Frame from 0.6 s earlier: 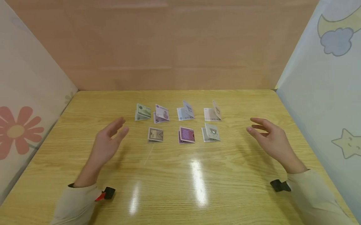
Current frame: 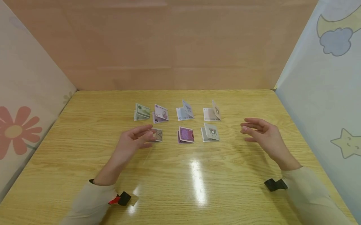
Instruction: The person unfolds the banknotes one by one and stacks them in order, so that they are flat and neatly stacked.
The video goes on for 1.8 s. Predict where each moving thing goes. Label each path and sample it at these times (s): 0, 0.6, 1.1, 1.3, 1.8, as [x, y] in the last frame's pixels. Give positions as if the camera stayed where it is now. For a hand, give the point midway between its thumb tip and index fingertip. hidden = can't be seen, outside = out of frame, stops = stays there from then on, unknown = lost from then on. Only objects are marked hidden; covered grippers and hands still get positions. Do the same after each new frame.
left hand: [154, 130] [181, 133] [196, 124] [202, 119] [215, 108]
right hand: [248, 125] [243, 121] [242, 117] [242, 115] [241, 111]

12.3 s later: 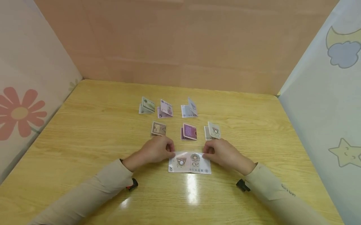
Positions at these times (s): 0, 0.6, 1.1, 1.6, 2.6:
left hand: [176, 157] [176, 156] [184, 141] [199, 113] [196, 104]
right hand: [207, 158] [207, 157] [209, 143] [215, 119] [217, 103]

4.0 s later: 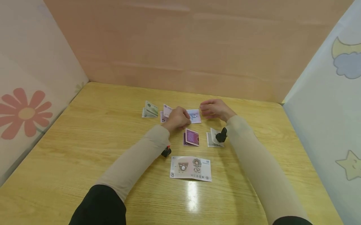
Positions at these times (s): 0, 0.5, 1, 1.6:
left hand: [192, 122] [192, 123] [192, 123] [195, 112]

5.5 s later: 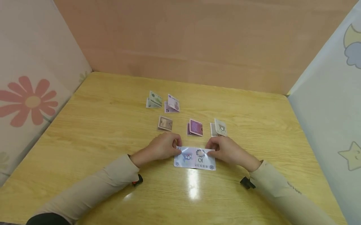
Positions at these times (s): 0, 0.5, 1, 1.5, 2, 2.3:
left hand: [183, 152] [183, 151] [183, 152] [189, 139] [191, 115] [191, 107]
right hand: [211, 153] [212, 154] [212, 154] [216, 137] [218, 117] [215, 110]

